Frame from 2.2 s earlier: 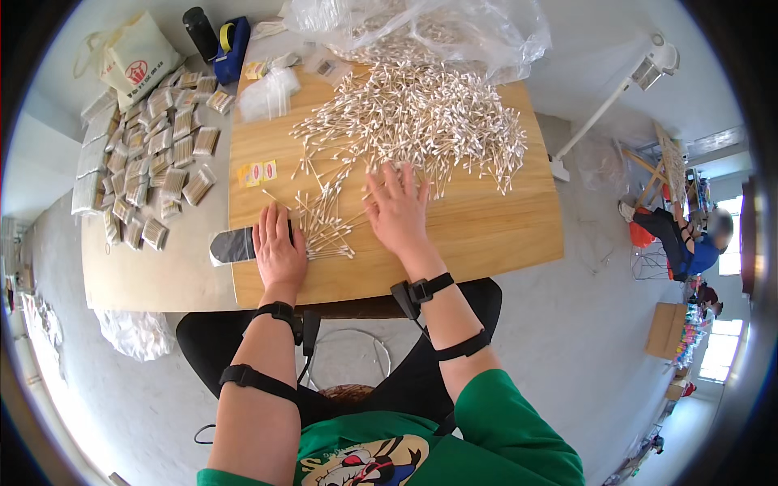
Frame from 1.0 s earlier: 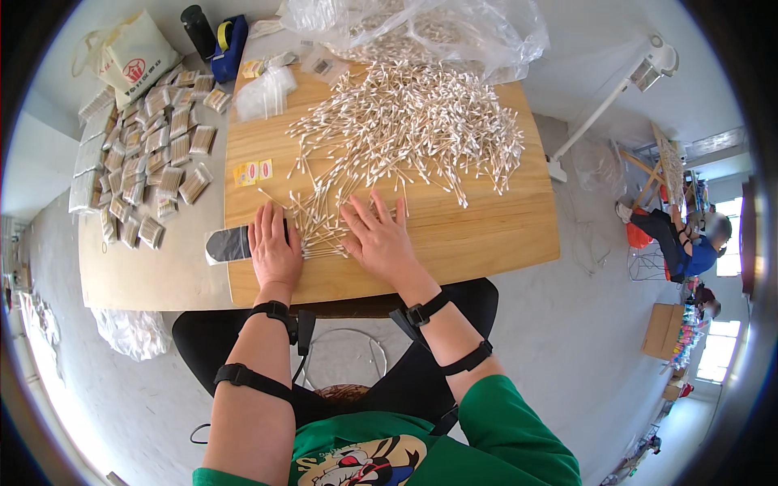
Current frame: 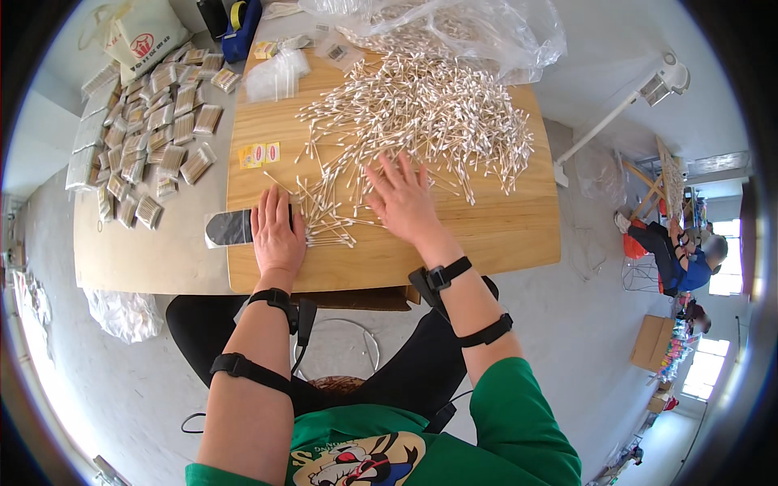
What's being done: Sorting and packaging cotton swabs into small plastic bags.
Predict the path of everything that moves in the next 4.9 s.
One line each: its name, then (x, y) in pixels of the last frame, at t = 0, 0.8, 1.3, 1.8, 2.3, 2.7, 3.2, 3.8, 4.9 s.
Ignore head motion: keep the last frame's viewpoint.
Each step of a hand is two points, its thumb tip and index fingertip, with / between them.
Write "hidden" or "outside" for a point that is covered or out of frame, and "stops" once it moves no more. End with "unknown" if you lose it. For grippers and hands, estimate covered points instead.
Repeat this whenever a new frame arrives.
right hand: (371, 194)/(371, 165) (404, 199)/(413, 169) (396, 181)/(398, 155) (398, 207)/(400, 181) (397, 211)/(398, 190) (370, 212)/(366, 185) (407, 203)/(412, 173) (381, 172)/(383, 143) (383, 169)/(393, 140)

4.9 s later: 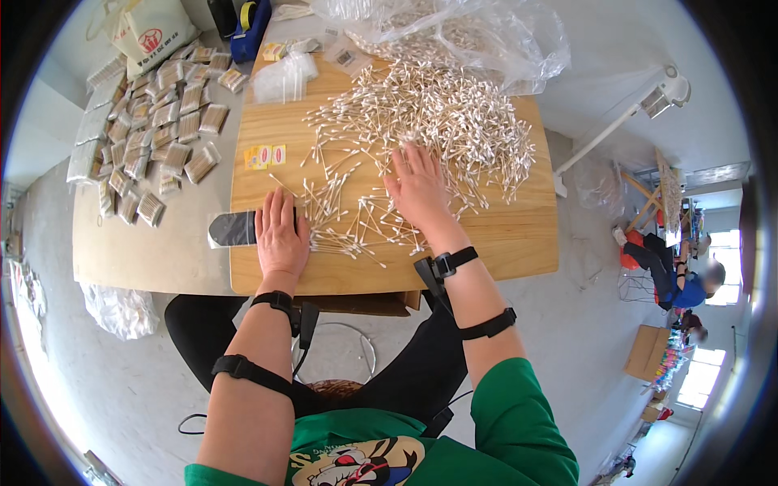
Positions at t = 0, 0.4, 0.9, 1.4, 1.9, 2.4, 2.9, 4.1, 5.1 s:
right hand: (388, 176)/(399, 148) (352, 223)/(347, 188) (389, 150)/(397, 144) (403, 142)/(410, 140) (401, 135)/(410, 137) (410, 161)/(415, 157) (438, 180)/(440, 174) (337, 140)/(336, 128) (372, 211)/(359, 222)

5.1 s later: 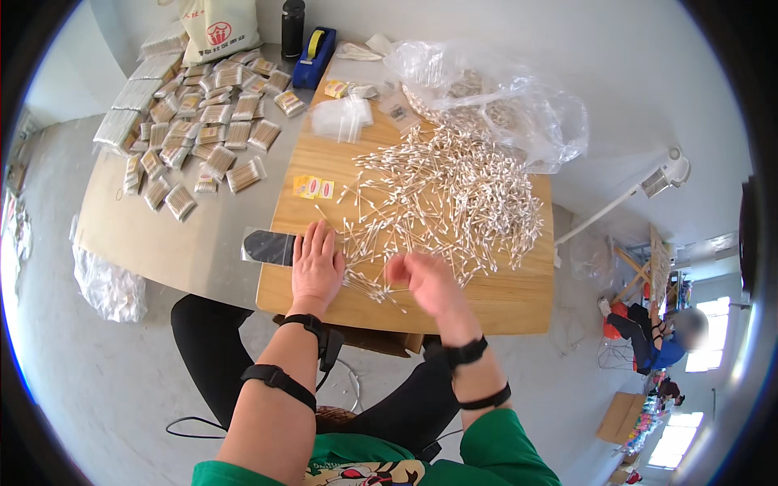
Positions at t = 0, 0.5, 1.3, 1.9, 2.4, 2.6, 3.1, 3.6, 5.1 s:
right hand: (409, 258)/(394, 265) (371, 336)/(378, 335) (428, 198)/(423, 192) (433, 231)/(434, 229) (472, 227)/(477, 218) (449, 240)/(451, 226) (408, 193)/(404, 177) (422, 206)/(413, 198) (440, 241)/(442, 226)

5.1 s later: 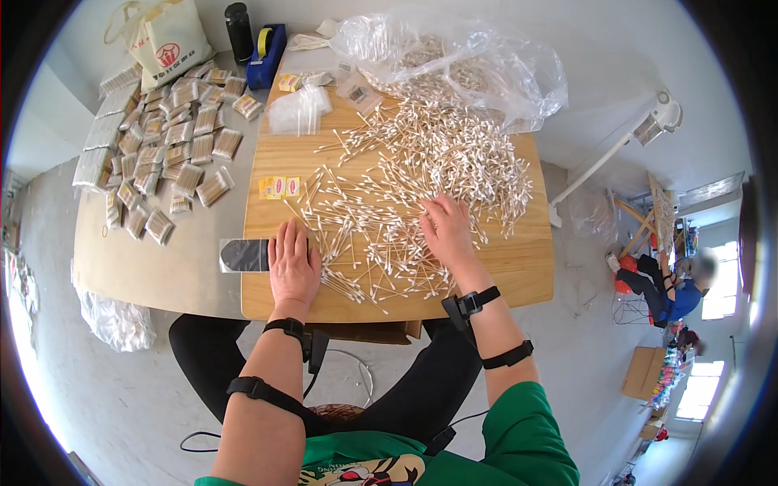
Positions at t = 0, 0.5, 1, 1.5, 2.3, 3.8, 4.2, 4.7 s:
right hand: (418, 220)/(418, 204) (386, 209)/(386, 189) (370, 204)/(370, 184) (428, 195)/(431, 182) (428, 150)/(436, 142) (418, 181)/(415, 169) (422, 181)/(427, 163) (396, 203)/(389, 188)

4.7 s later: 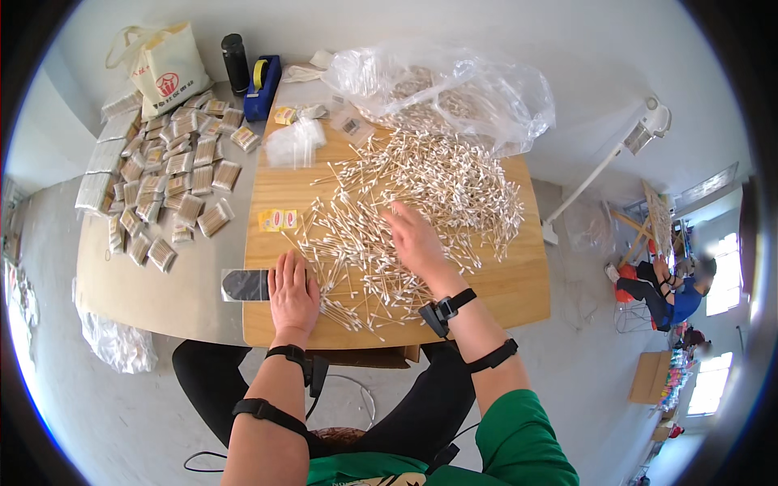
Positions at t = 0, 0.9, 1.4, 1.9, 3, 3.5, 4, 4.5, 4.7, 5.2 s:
right hand: (390, 232)/(383, 218) (458, 202)/(455, 187) (401, 233)/(397, 222) (402, 198)/(404, 178) (417, 214)/(416, 209) (379, 234)/(378, 220) (341, 190)/(342, 170) (375, 231)/(374, 211) (391, 208)/(395, 190) (367, 226)/(365, 208)

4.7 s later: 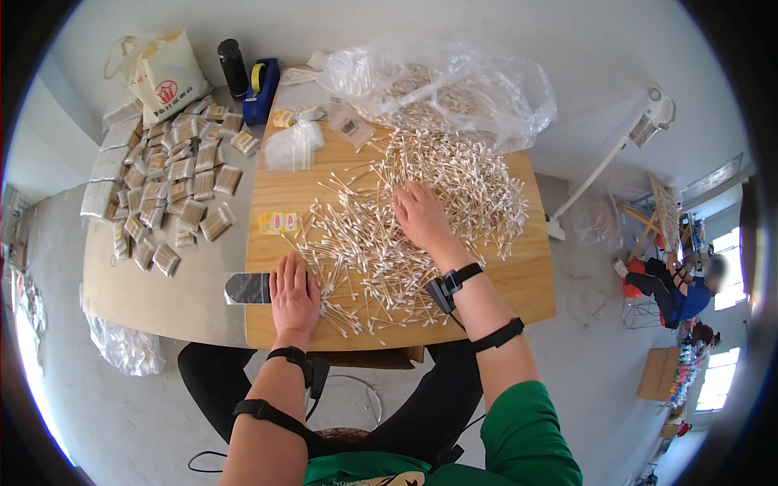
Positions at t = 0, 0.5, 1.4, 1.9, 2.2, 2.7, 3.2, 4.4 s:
right hand: (392, 208)/(396, 190) (368, 227)/(366, 209) (403, 210)/(403, 198) (391, 230)/(392, 213) (380, 240)/(379, 225) (478, 262)/(483, 248) (414, 260)/(428, 239) (437, 221)/(440, 208)

